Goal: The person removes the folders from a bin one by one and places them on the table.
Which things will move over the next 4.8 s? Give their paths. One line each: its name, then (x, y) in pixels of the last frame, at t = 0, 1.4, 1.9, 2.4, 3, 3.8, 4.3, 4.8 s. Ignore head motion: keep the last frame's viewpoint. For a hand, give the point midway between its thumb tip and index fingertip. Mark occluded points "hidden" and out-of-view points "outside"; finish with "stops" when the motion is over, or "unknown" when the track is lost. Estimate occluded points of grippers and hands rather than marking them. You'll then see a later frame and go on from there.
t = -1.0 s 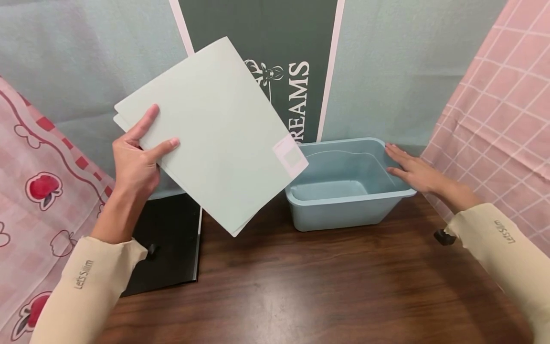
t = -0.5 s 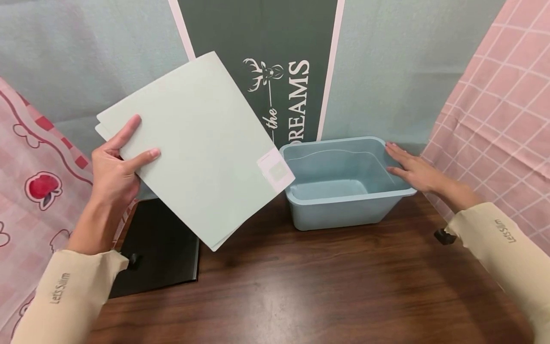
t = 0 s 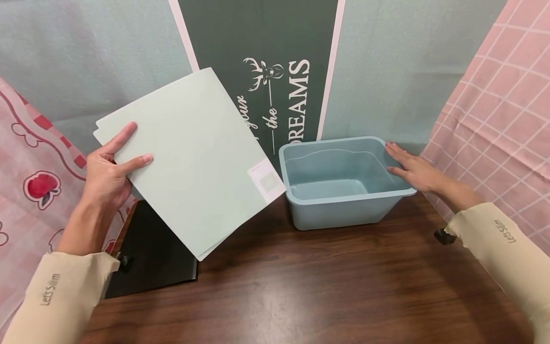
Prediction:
pale green folder: (191, 161) (218, 206) (230, 213) (238, 216) (246, 219) (246, 221) stops
left hand: (143, 141) (189, 167) (208, 173) (218, 180) (229, 187) (229, 192) (226, 193) (224, 193)

